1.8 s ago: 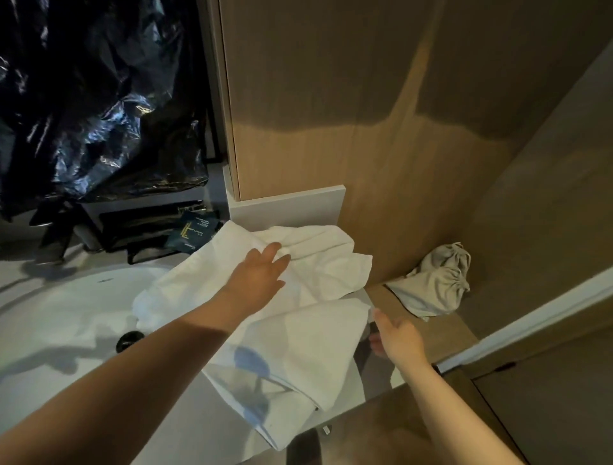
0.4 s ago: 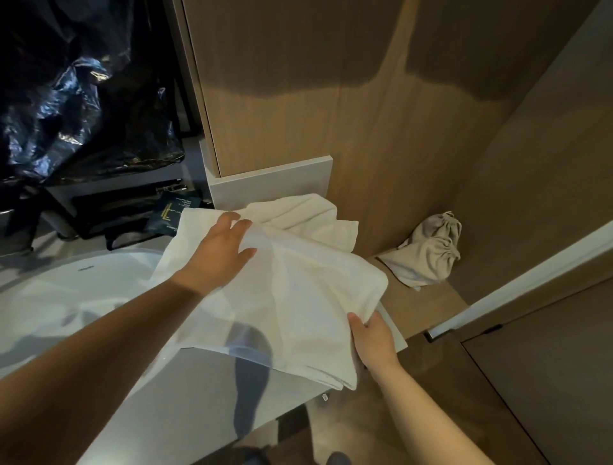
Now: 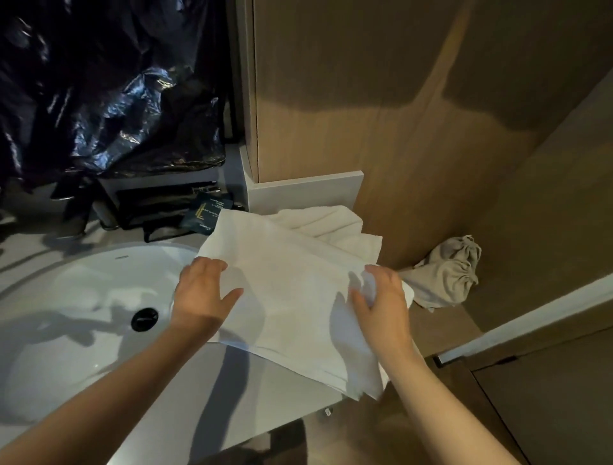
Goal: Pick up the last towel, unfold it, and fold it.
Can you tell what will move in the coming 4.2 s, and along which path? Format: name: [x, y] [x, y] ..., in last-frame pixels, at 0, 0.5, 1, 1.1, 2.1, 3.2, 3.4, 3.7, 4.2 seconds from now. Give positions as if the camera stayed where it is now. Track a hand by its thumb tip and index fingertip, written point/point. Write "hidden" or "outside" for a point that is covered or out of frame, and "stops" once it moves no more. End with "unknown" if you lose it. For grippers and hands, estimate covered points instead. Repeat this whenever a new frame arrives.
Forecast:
white towel: [292, 297] [273, 311] [279, 305] [284, 306] [294, 292] [470, 298] [505, 276] [532, 252] [493, 281]
left hand: [239, 289]/[223, 269] [207, 306]/[191, 303] [178, 285]/[176, 293] [183, 287]/[182, 295] [208, 246]/[190, 248] [381, 83]/[301, 57] [363, 54]/[281, 55] [333, 178]/[293, 148] [273, 146]/[270, 134]
right hand: [353, 283]/[366, 263] [238, 231]/[220, 214] [220, 226]/[224, 210] [221, 228]/[227, 213] [260, 178]/[283, 152] outside/[594, 70] outside outside outside

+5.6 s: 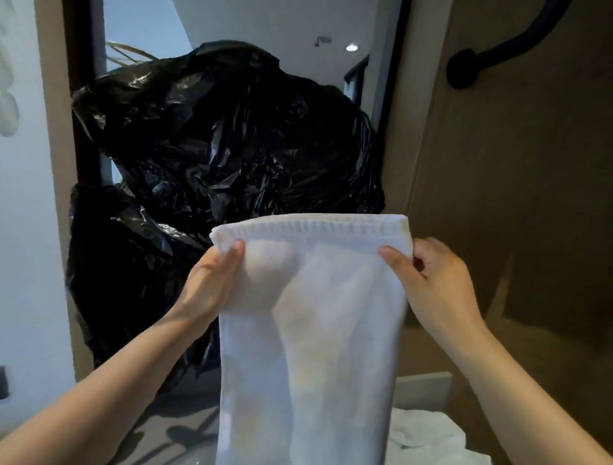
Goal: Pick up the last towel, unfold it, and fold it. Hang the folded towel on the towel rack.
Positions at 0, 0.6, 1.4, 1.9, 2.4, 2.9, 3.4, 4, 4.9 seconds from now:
white towel: [308, 355] [374, 240] [526, 36] [536, 1] [552, 9] [562, 17] [563, 24] [564, 17] outside
left hand: [239, 237]/[254, 247] [328, 125]/[330, 139] outside outside outside outside outside outside [452, 22]/[441, 66]
right hand: [385, 247]/[393, 271] [500, 100]/[495, 116] outside outside outside outside outside outside outside

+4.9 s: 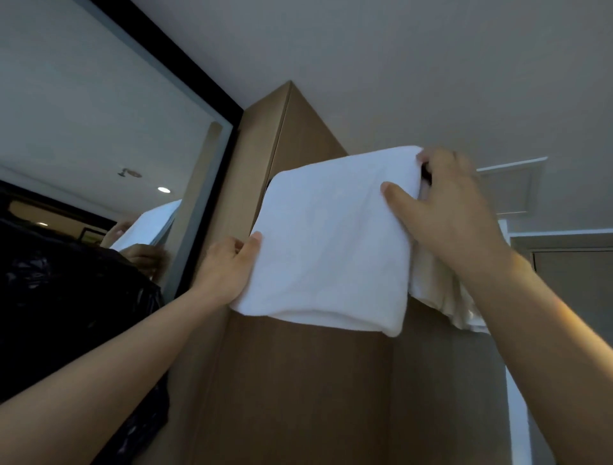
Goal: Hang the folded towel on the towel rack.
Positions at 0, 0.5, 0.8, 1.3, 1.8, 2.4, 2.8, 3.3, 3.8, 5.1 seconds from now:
white towel: [330, 244] [337, 238] [337, 229] [337, 206] [357, 201] [372, 193] [394, 194] [387, 190] [374, 193] [386, 202]
left hand: [256, 230]/[246, 262] [269, 244]/[271, 267] [277, 221]/[276, 239] [280, 195]/[272, 213] [363, 292]/[339, 209] [351, 256]/[351, 201] [327, 235]/[323, 183] [323, 202]/[329, 162] [319, 211]/[329, 169] [355, 250]/[359, 204]
right hand: [386, 183]/[417, 156] [390, 226]/[397, 241] [394, 203]/[392, 196] [391, 154]/[399, 148] [393, 152]/[396, 150] [396, 160]/[382, 159] [410, 307]/[397, 294] [353, 271]/[364, 266] [367, 247]/[363, 245] [401, 250]/[394, 252]

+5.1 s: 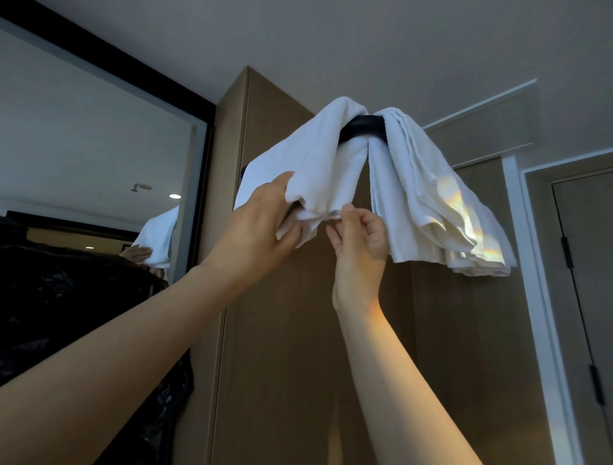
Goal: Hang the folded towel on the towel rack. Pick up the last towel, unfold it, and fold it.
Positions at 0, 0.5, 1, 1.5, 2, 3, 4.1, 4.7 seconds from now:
white towel: [306, 168] [301, 167] [303, 175] [290, 183] [292, 185] [291, 184] hidden hidden
left hand: [303, 217]/[299, 174] [317, 203]/[313, 203] [322, 223]/[330, 217] [254, 219]/[262, 245] [282, 220]/[301, 234] [275, 264]/[287, 282] outside outside
right hand: [347, 209]/[344, 212] [342, 205]/[333, 217] [359, 190]/[359, 228] [334, 195]/[371, 204] [335, 211]/[349, 208] [348, 281]/[368, 255] outside outside

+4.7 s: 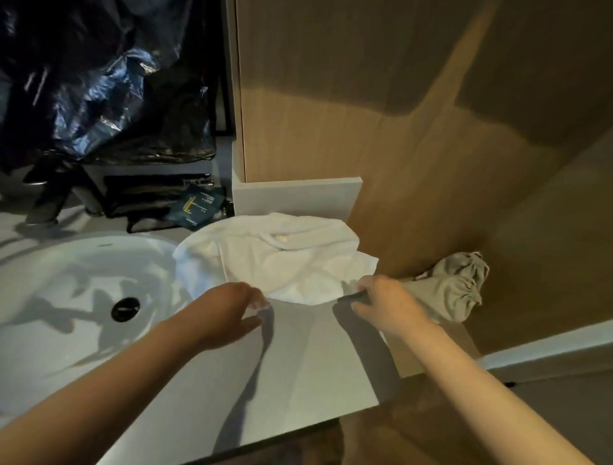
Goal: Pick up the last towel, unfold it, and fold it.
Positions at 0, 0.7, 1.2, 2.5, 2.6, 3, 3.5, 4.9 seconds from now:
white towel: [278, 257] [276, 283] [277, 309] [303, 319] [308, 319] [327, 329] [375, 342] [355, 331]
left hand: [264, 315]/[265, 304] [272, 324]/[267, 286] [280, 363]/[280, 333] [331, 283]/[336, 274] [340, 285]/[343, 274] [332, 310]/[339, 294] [347, 287]/[345, 306] [394, 303]/[366, 299]
right hand: [352, 301]/[357, 296] [337, 333]/[350, 340] [363, 346]/[364, 357] [357, 336]/[356, 310] [369, 323]/[361, 312] [403, 298]/[401, 307] [491, 266]/[500, 252] [447, 282]/[444, 224]

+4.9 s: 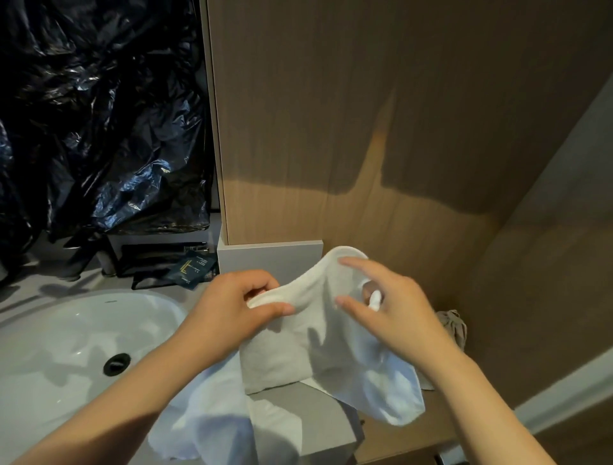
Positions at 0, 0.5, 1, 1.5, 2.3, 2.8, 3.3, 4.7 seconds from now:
white towel: [292, 350] [279, 372] [299, 350] [300, 347] [302, 360] [299, 369] [284, 385] [269, 412]
left hand: [298, 309]/[280, 308] [301, 306]/[301, 305] [260, 318]/[261, 317] [288, 289]/[300, 289] [237, 308]/[236, 322] [246, 314]/[253, 310] [261, 305]/[266, 279] [257, 311]/[265, 282]
right hand: [337, 297]/[337, 259] [316, 306]/[319, 316] [361, 267]/[363, 275] [300, 307]/[295, 278] [368, 278]/[372, 288] [382, 291]/[377, 303] [320, 303]/[312, 287] [272, 295]/[277, 301]

